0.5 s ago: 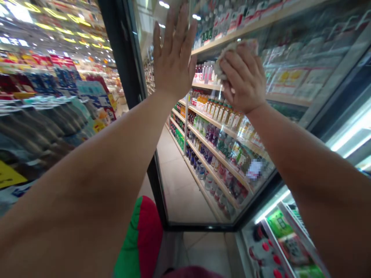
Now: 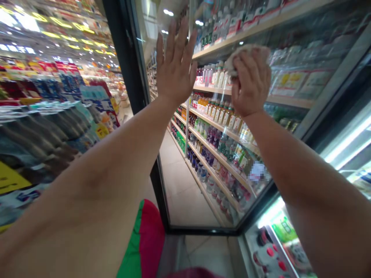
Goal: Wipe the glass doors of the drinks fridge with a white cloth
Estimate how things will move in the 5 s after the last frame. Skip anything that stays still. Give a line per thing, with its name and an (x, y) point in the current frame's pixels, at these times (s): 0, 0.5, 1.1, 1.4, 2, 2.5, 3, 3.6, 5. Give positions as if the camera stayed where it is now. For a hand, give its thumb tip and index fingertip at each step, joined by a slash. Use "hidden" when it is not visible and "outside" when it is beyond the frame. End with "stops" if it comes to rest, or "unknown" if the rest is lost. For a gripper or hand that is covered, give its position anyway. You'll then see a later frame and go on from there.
white cloth: (246, 57) (265, 61) (278, 9) (314, 3) (256, 42) (251, 82) (300, 29) (245, 56) (238, 77)
left hand: (194, 66)/(200, 31) (192, 67)/(200, 30) (193, 66)/(196, 31) (200, 64)/(199, 29) (198, 64)/(198, 28) (205, 70)/(203, 21) (201, 62)/(200, 27) (200, 64)/(197, 29) (198, 65)/(197, 31)
right hand: (239, 79)/(236, 56) (248, 77)/(249, 52) (254, 37)/(259, 8) (293, 7)/outside (245, 63)/(243, 38) (239, 100)/(235, 81) (267, 50)/(277, 18) (238, 77)/(232, 53) (229, 101)/(223, 81)

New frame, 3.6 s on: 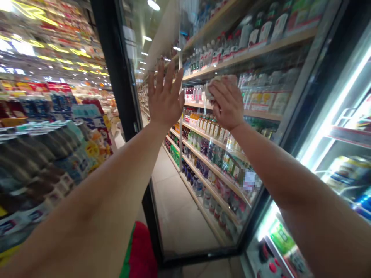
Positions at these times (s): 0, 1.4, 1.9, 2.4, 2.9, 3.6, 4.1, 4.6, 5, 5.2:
white cloth: (220, 86) (217, 101) (237, 27) (247, 66) (257, 74) (244, 90) (217, 115) (206, 110) (205, 119) (214, 116)
left hand: (187, 93)/(183, 69) (185, 94)/(183, 71) (183, 94)/(183, 72) (184, 95)/(183, 72) (181, 96)/(182, 72) (182, 102)/(182, 82) (179, 124)/(185, 106) stops
right hand: (217, 101)/(211, 84) (212, 119)/(206, 104) (223, 45)/(224, 24) (239, 77)/(242, 60) (247, 87)/(250, 70) (238, 101)/(240, 83) (217, 125)/(208, 111) (203, 125)/(191, 112) (205, 134)/(192, 126) (208, 132)/(199, 119)

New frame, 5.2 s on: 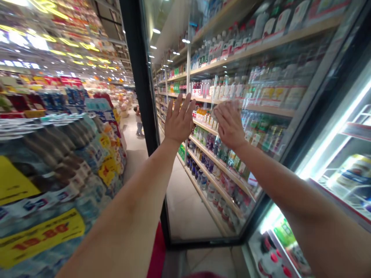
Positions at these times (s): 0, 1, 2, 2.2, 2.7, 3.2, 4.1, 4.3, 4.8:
white cloth: (226, 110) (216, 117) (218, 72) (219, 83) (221, 48) (234, 26) (252, 30) (272, 29) (266, 39)
right hand: (219, 126)/(212, 112) (216, 127)/(205, 117) (212, 93)/(206, 72) (212, 93)/(207, 73) (213, 66)/(207, 43) (225, 49)/(220, 30) (243, 47)/(245, 23) (258, 43)/(267, 22) (250, 55)/(256, 32)

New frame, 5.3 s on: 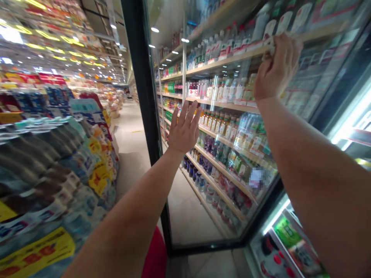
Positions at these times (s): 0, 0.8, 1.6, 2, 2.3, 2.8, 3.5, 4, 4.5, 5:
white cloth: (281, 46) (276, 57) (279, 55) (287, 61) (275, 72) (311, 79) (312, 90) (310, 75) (288, 75) (255, 83)
left hand: (196, 125)/(203, 107) (195, 125)/(202, 107) (196, 125)/(203, 108) (199, 126)/(203, 107) (202, 126)/(205, 106) (205, 128)/(208, 107) (208, 131)/(211, 108) (208, 132)/(212, 108) (207, 130)/(209, 108) (206, 130)/(209, 108)
right hand: (268, 58)/(274, 37) (259, 66)/(268, 50) (263, 69)/(273, 46) (272, 73)/(277, 54) (268, 92)/(268, 69) (294, 95)/(303, 73) (298, 101)/(304, 81) (295, 91)/(298, 71) (271, 93)/(270, 72) (246, 99)/(237, 80)

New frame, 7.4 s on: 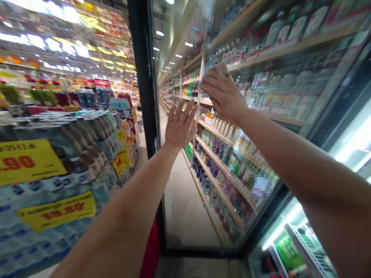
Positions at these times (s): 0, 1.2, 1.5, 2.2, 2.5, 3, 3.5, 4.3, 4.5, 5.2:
white cloth: (214, 76) (270, 71) (289, 73) (310, 55) (252, 56) (252, 32) (231, 56) (215, 52) (198, 70) (238, 53)
right hand: (213, 91)/(202, 79) (259, 90)/(254, 72) (275, 87)/(280, 65) (291, 63)/(300, 39) (244, 73)/(236, 57) (234, 49)/(228, 36) (217, 79)/(207, 68) (206, 76)/(195, 63) (196, 89)/(183, 80) (224, 75)/(215, 60)

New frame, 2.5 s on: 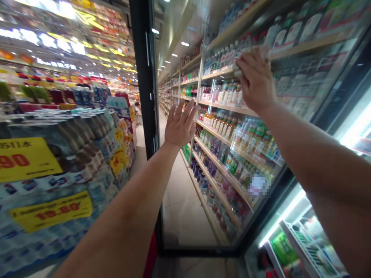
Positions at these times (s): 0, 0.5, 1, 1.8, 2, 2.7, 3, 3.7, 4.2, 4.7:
white cloth: (250, 59) (250, 37) (230, 59) (215, 54) (199, 71) (237, 56) (237, 64) (209, 98) (198, 114) (202, 114)
right hand: (243, 75)/(235, 60) (234, 52)/(228, 39) (217, 81)/(207, 70) (206, 77)/(196, 64) (196, 90)/(184, 80) (224, 77)/(215, 62) (226, 85)/(217, 71) (197, 112)/(198, 93) (230, 100)/(226, 81) (235, 104)/(233, 86)

